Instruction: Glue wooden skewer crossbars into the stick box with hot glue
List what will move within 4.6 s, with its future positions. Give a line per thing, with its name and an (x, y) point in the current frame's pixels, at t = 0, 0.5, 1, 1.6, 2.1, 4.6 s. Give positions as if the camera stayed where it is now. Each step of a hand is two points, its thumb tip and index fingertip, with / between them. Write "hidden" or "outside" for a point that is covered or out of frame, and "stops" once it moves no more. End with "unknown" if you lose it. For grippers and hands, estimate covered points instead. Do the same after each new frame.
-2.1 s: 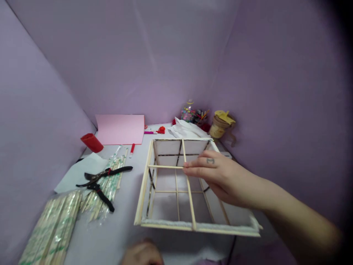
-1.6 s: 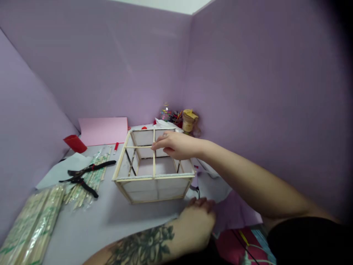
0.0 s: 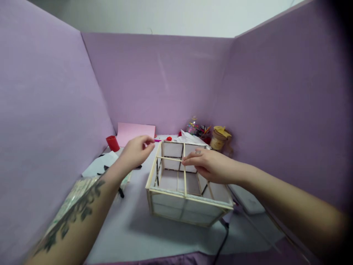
plastic pack of wooden skewers: (74, 197) (74, 197) (74, 197) (74, 197) (74, 197) (92, 170)
left hand: (154, 144)/(155, 144) (167, 143)/(166, 143) (160, 133)/(161, 136) (79, 231)/(85, 230) (114, 186)/(117, 182) (99, 175)/(92, 165)
right hand: (197, 165)/(181, 167) (198, 166)/(180, 167) (199, 166)/(181, 166) (196, 167)/(180, 168) (194, 167)/(180, 168) (179, 163)/(164, 163)

